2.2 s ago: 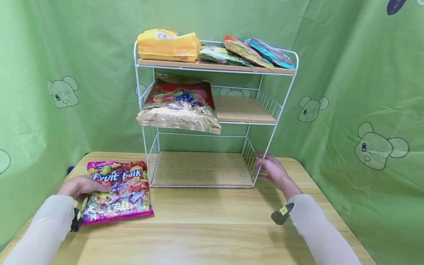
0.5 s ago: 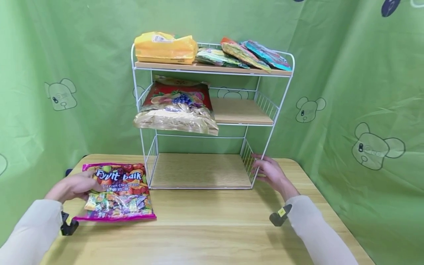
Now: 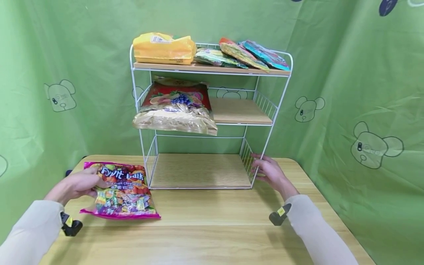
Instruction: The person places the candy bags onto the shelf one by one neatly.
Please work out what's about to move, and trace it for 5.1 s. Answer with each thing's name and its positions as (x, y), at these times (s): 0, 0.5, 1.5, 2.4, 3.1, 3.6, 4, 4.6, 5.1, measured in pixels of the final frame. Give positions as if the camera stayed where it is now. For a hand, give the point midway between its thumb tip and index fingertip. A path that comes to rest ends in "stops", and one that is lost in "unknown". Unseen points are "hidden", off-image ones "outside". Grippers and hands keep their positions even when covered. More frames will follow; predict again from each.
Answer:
pink fruit candy bag: (121, 190) (124, 193) (142, 194) (170, 189) (186, 179) (183, 176) stops
left hand: (116, 177) (123, 175) (144, 176) (164, 172) (182, 161) (179, 159) (176, 160) (174, 158) (170, 156)

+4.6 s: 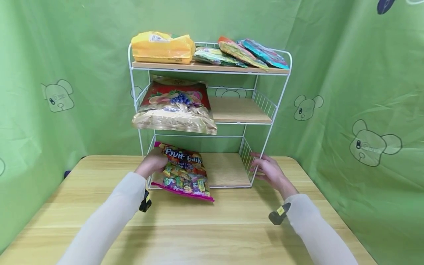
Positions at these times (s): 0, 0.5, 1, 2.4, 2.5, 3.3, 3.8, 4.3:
left hand: (174, 157) (170, 156) (202, 167) (213, 182) (214, 183) (208, 175) stops

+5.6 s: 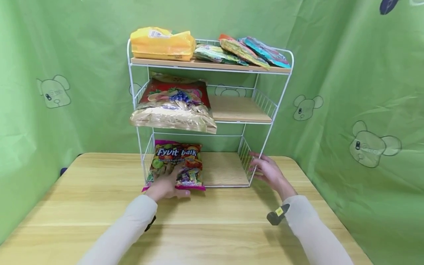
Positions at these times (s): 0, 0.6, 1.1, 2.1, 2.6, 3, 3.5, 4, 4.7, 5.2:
left hand: (196, 175) (162, 170) (159, 156) stops

